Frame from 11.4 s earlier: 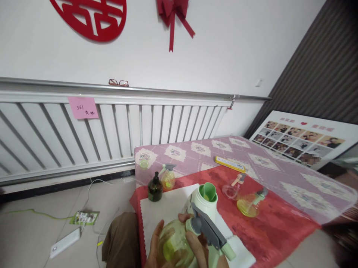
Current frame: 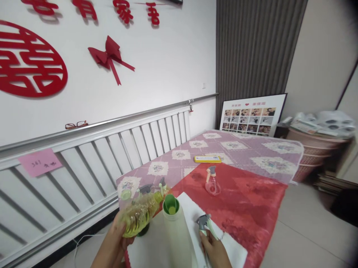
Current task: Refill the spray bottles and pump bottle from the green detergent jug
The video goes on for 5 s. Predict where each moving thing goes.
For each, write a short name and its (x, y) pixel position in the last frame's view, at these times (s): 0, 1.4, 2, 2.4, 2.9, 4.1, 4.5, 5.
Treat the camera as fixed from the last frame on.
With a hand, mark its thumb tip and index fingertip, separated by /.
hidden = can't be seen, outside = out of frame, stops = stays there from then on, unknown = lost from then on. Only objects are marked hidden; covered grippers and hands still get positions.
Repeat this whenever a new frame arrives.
ribbed yellow spray bottle: (140, 213) (141, 205) (141, 204) (141, 203) stops
left hand: (126, 219)/(134, 203) (129, 204)/(131, 193) (129, 203)/(129, 190) (131, 201)/(129, 188) (132, 201)/(129, 186) stops

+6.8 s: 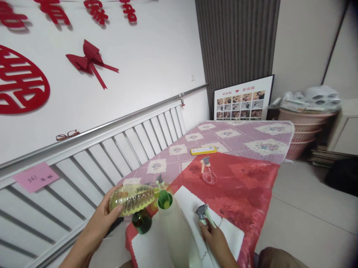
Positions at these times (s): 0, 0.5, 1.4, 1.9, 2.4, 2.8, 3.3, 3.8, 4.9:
ribbed yellow spray bottle: (134, 199) (135, 198) (134, 198) (134, 198) (134, 197) (135, 197) (135, 196) (135, 195) (136, 192)
left hand: (124, 199)/(122, 185) (124, 199)/(121, 185) (124, 198)/(121, 183) (124, 198)/(121, 183) (125, 197)/(122, 182) (125, 197)/(122, 181) (124, 196)/(122, 180) (125, 195)/(122, 178) (127, 192)/(123, 170)

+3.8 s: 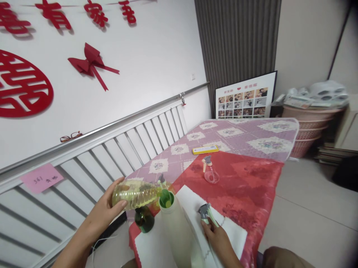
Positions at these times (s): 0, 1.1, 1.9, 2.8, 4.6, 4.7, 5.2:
ribbed yellow spray bottle: (137, 194) (138, 191) (145, 184) (130, 217) (140, 250) (136, 253) (141, 252)
grey and green trigger spray head: (205, 211) (205, 211) (205, 211) (207, 210) (134, 207) (133, 210) (130, 210)
left hand: (127, 194)/(124, 178) (129, 191)/(125, 170) (143, 188)/(140, 158) (117, 221)/(125, 211) (127, 261)/(144, 263) (123, 263)/(142, 260) outside/(141, 247)
right hand: (203, 221)/(202, 218) (203, 221)/(203, 219) (203, 220)/(202, 221) (202, 218)/(203, 226) (124, 226)/(133, 215) (123, 230)/(131, 219) (120, 231)/(126, 222)

